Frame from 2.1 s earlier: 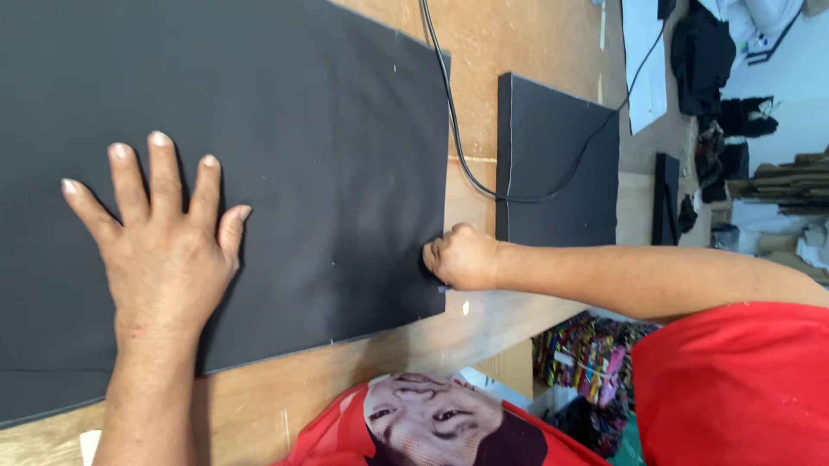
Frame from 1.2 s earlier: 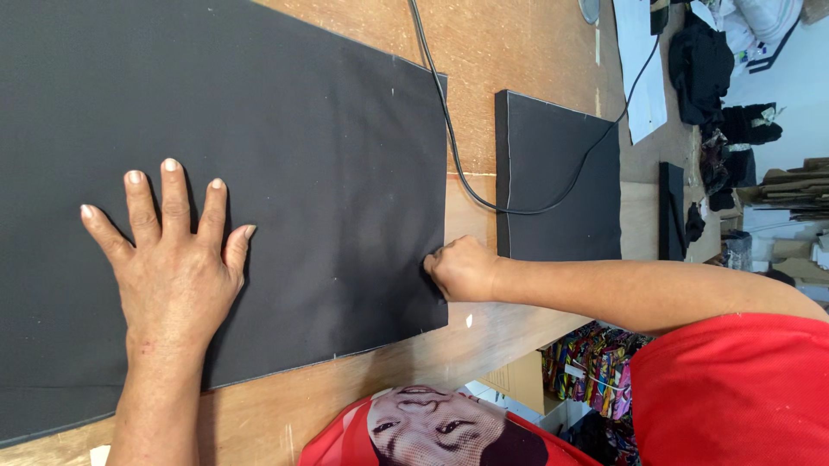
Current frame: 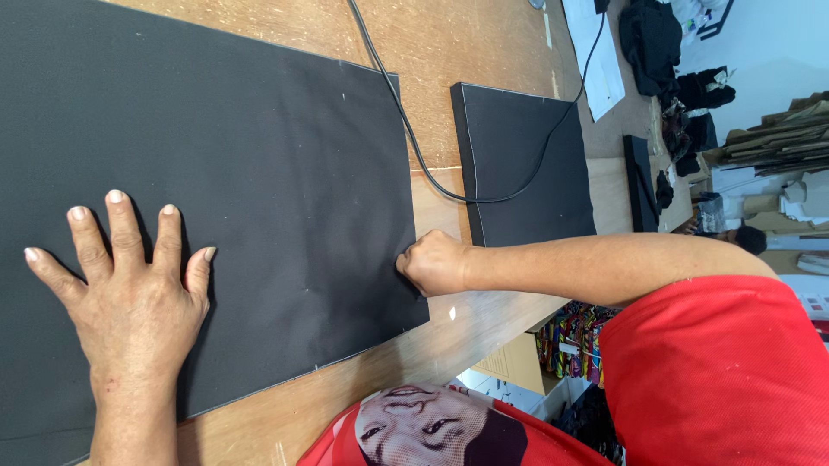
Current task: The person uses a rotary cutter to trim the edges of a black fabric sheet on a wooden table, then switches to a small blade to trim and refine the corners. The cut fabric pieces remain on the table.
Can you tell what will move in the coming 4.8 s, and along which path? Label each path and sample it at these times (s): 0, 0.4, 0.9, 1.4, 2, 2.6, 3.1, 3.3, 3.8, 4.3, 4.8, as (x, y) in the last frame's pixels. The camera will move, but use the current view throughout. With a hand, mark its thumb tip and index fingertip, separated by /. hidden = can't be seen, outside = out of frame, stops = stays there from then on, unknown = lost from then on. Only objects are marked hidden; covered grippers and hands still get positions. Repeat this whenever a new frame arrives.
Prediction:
awl with cloth-wrapped wooden handle: (405, 267) (409, 269) (410, 271) (423, 287) (421, 263) (423, 274) (419, 268) (423, 272) (425, 264) (407, 260) (406, 255)
left hand: (215, 252)/(173, 220) (213, 251)/(171, 221) (213, 261)/(175, 223) (221, 260)/(181, 228) (219, 262)/(186, 226) (220, 266)/(186, 231) (217, 269)/(185, 226) (217, 269)/(184, 226) (211, 272)/(180, 234) (201, 259)/(168, 228) (176, 269)/(138, 237)
right hand: (418, 278)/(416, 268) (412, 271)/(416, 268) (416, 279)/(419, 273) (431, 281)/(423, 267) (415, 256)/(423, 267) (429, 269)/(422, 257) (414, 259)/(421, 265) (426, 268)/(420, 257) (418, 260)/(426, 260) (420, 267)/(418, 259) (417, 267)/(412, 259)

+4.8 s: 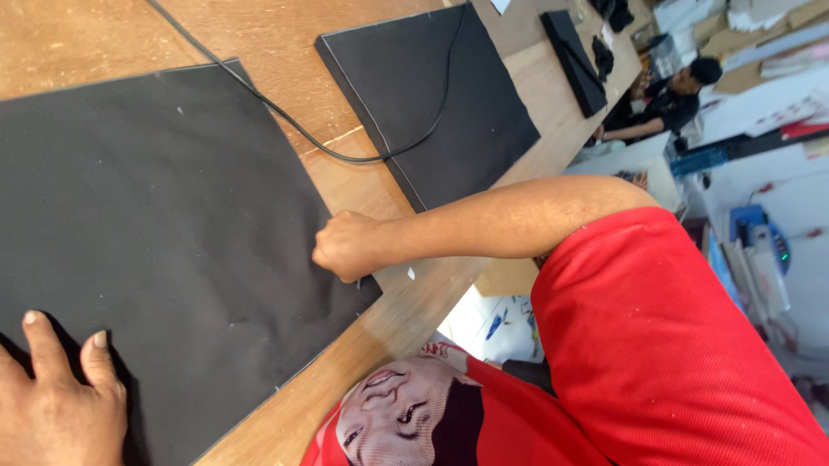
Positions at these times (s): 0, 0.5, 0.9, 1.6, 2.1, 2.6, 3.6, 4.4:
awl with cloth-wrapped wooden handle: (334, 259) (368, 257) (373, 270) (338, 272) (336, 270) (333, 265) (343, 253) (375, 227)
left hand: (96, 363)/(38, 351) (90, 339)/(38, 325) (83, 316)/(31, 301) (52, 308)/outside (46, 319)/outside (305, 261)/(279, 221) (312, 258)/(288, 221) (225, 364)/(202, 339)
right hand: (349, 267)/(342, 260) (335, 253)/(333, 247) (322, 264)/(316, 258) (318, 251)/(316, 246) (314, 244)/(317, 243) (316, 246)/(320, 241) (343, 235)/(354, 232) (367, 227)/(368, 214)

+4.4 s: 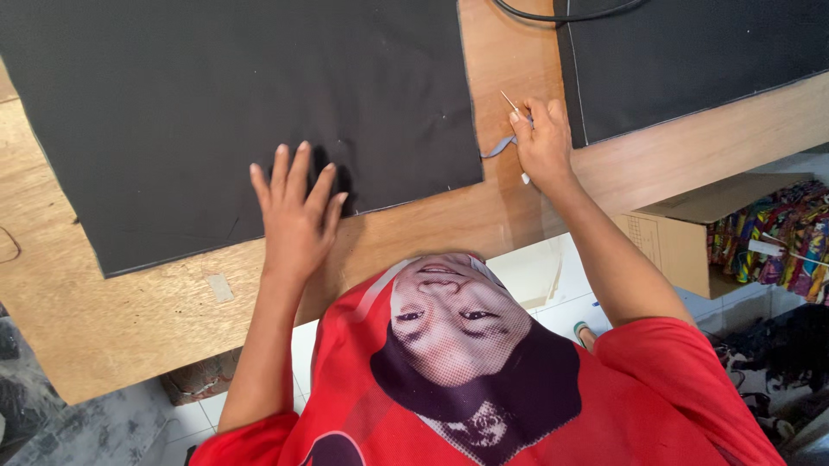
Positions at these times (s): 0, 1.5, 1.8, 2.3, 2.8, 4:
awl with cloth-wrapped wooden handle: (522, 118) (510, 153) stops
large layered black fabric sheet: (253, 84) (253, 84) (253, 84) (253, 84) (257, 110) (272, 148)
left hand: (342, 195)/(330, 167) (280, 240)/(262, 208) (286, 243)/(266, 212) (283, 229)/(259, 201) (271, 222)/(252, 206) (270, 201)/(252, 222)

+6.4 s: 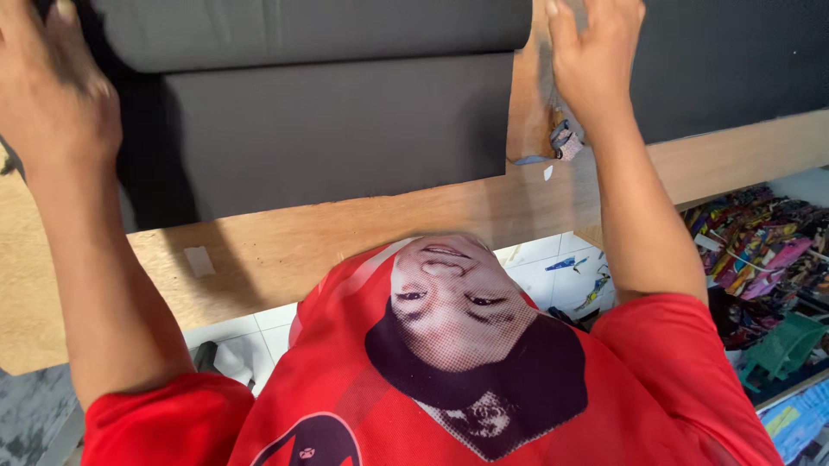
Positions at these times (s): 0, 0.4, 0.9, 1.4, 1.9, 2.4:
awl with cloth-wrapped wooden handle: (561, 127) (565, 115) (571, 114) (583, 117) (550, 134) (510, 130)
large layered black fabric sheet: (311, 58) (277, 55) stops
left hand: (69, 51)/(23, 2) (196, 162)/(144, 126) (189, 171)/(147, 135) (185, 173)/(140, 136) (190, 169)/(150, 133) (187, 169)/(148, 132)

